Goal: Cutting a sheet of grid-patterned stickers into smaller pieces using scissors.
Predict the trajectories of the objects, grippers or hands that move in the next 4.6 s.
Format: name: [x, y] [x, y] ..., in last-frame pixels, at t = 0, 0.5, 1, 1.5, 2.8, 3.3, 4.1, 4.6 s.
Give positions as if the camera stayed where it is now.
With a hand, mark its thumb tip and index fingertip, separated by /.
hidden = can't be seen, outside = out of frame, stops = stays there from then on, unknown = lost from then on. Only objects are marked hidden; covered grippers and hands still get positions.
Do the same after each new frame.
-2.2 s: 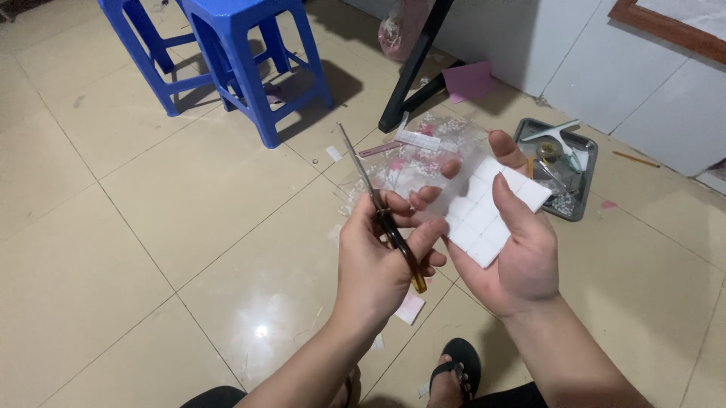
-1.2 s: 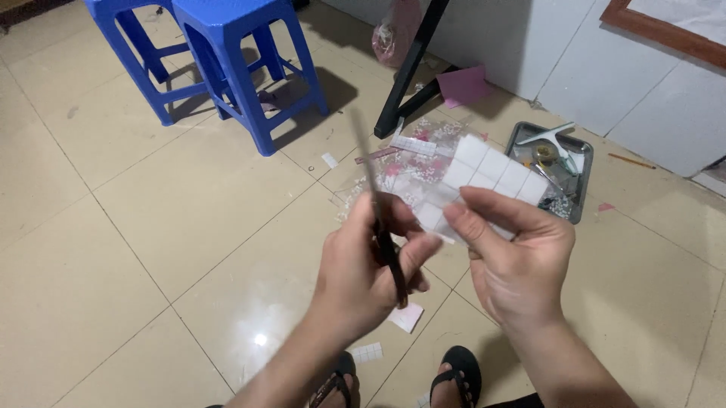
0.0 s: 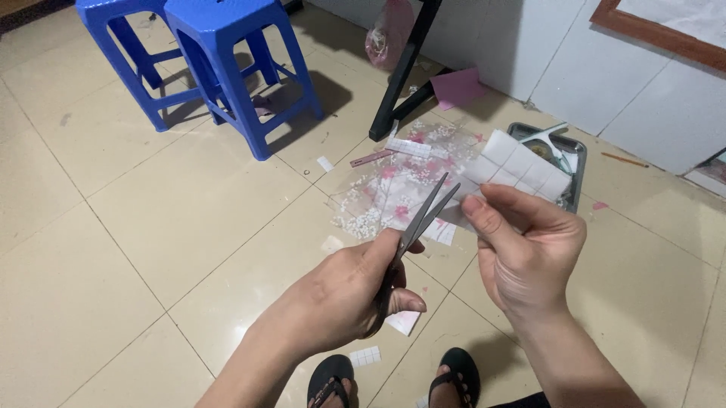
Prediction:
black and amber handled scissors: [402, 249] [401, 249] [400, 247] [399, 247] [398, 243] [398, 241] [394, 240] [348, 226]
white grid-patterned sticker sheet: [508, 181] [507, 183] [505, 181] [499, 182] [490, 185] [486, 187] [475, 194] [468, 202]
left hand: [417, 301]/[411, 250] [415, 287]/[413, 257] [401, 278]/[416, 257] [411, 286]/[417, 250] [409, 283]/[414, 252] [414, 289]/[413, 248] [413, 288]/[410, 243] [386, 271]/[380, 213]
right hand: [468, 209]/[486, 187] [464, 208]/[483, 189] [464, 209]/[483, 190] [460, 211]/[477, 192] [451, 216]/[466, 195] [446, 218]/[460, 199] [439, 223]/[450, 205] [437, 230]/[448, 216]

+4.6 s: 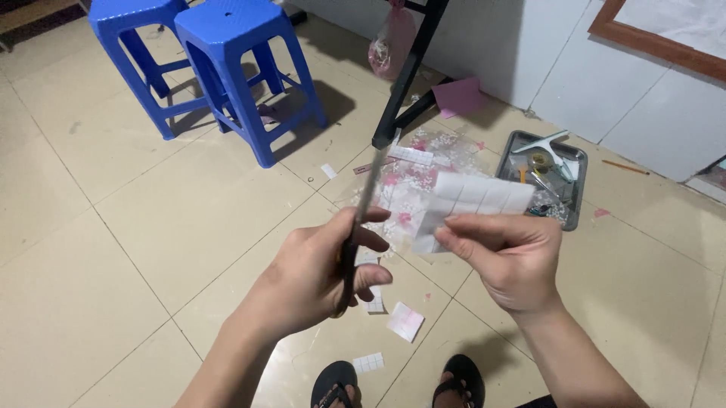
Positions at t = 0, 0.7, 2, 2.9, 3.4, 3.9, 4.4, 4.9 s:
black and amber handled scissors: [354, 232] [401, 281] [396, 216] [424, 226] [444, 254] [394, 221] [315, 270] [393, 324]
white grid-patterned sticker sheet: [471, 210] [425, 236] [459, 228] [468, 221] [489, 218] [544, 183] [423, 322] [424, 333]
left hand: [391, 276]/[385, 220] [391, 286]/[405, 229] [423, 253]/[393, 197] [398, 254]/[418, 218] [429, 280]/[435, 245] [385, 260]/[396, 217] [362, 340]/[317, 265] [406, 385]/[386, 382]
right hand: [440, 237]/[451, 223] [406, 254]/[401, 220] [455, 229]/[444, 177] [482, 182]/[439, 159] [501, 180]/[471, 166] [550, 150]/[539, 135] [410, 329]/[419, 297] [401, 296]/[422, 271]

